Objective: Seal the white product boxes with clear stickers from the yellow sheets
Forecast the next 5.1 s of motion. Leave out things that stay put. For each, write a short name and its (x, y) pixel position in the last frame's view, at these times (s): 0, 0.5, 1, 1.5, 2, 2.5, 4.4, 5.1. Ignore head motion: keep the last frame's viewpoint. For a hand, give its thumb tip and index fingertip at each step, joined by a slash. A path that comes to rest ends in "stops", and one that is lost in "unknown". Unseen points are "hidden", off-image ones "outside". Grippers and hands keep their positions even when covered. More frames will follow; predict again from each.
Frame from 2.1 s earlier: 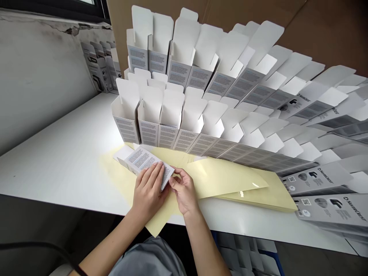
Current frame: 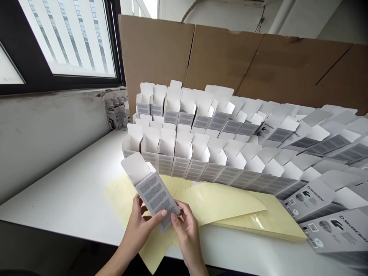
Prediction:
white product box: (155, 198) (148, 155) (153, 97) (158, 108) (159, 111) (159, 111) (155, 109) (155, 109)
white product box: (112, 114) (112, 114) (112, 114) (112, 114) (112, 114) (112, 114) (112, 114) (98, 121)
left hand: (163, 207)/(151, 192) (148, 162)/(145, 145) (150, 105)/(147, 90) (153, 113)/(154, 104) (155, 117)/(156, 108) (156, 113)/(156, 108) (106, 121)/(108, 122) (100, 127)/(97, 125)
right hand: (173, 212)/(172, 200) (162, 166)/(160, 159) (157, 89)/(148, 78) (159, 99)/(159, 102) (161, 104)/(162, 106) (161, 104)/(161, 105) unknown

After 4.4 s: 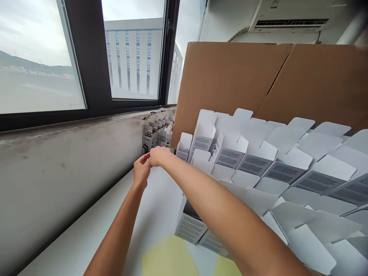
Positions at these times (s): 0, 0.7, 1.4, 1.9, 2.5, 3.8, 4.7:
white product box: (148, 141) (137, 146) (140, 202) outside outside outside outside
left hand: (155, 156)/(154, 154) (143, 158)/(139, 155) (150, 202)/(132, 185) outside outside unknown

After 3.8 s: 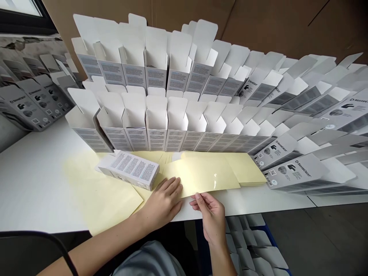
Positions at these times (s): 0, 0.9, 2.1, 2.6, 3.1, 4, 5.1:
left hand: (182, 202)/(186, 188) (194, 192)/(187, 196) (185, 185)/(186, 189) (183, 181)/(185, 187) (167, 193)/(171, 187) (155, 178)/(152, 163) (153, 178)/(151, 163)
right hand: (196, 193)/(193, 198) (196, 193)/(190, 199) (198, 193)/(193, 198) (199, 187)/(193, 196) (188, 183)/(187, 192) (157, 170)/(158, 177) (150, 174)/(157, 179)

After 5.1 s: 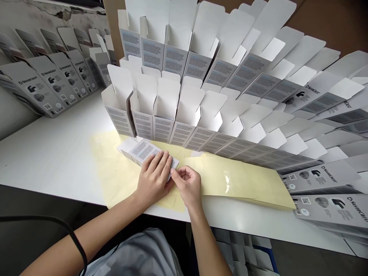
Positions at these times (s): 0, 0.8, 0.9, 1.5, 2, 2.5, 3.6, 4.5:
white product box: (149, 156) (149, 155) (149, 155) (149, 156) (149, 156) (155, 159) (121, 135) (117, 15)
left hand: (172, 173)/(173, 158) (172, 172)/(173, 157) (172, 172)/(173, 157) (173, 172)/(174, 156) (172, 173)/(175, 157) (166, 175)/(166, 157) (127, 155)/(128, 122) (114, 34)/(118, 15)
right hand: (171, 169)/(176, 175) (171, 168)/(174, 159) (169, 171)/(174, 159) (175, 165)/(175, 160) (173, 165)/(176, 165) (174, 166)/(173, 162) (141, 158)/(151, 117) unknown

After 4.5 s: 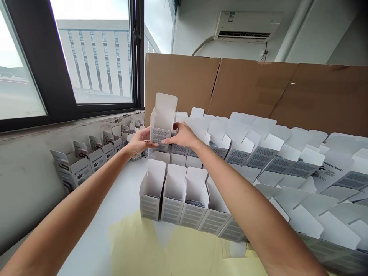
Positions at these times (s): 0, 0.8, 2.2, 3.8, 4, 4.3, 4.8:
left hand: (160, 145)/(161, 131) (164, 149)/(163, 143) (158, 151)/(159, 156) (157, 153)/(160, 160) (156, 150)/(159, 159) (156, 152)/(157, 154) (158, 155)/(158, 154)

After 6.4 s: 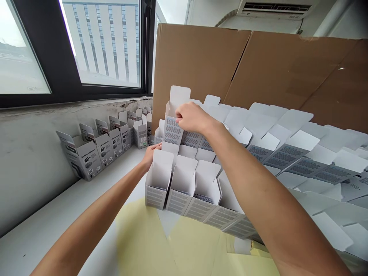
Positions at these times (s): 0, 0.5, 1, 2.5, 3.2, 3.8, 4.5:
white product box: (174, 126) (173, 127) (171, 127) (171, 128) hidden hidden (170, 134)
white product box: (85, 159) (85, 159) (85, 159) (85, 159) (85, 159) (82, 158) (80, 217)
right hand: (184, 123)/(185, 122) (180, 123)/(181, 126) (176, 121)/(178, 123) (174, 128)/(172, 127) (82, 175)/(83, 166) (94, 173)/(93, 165) (97, 260)/(117, 207)

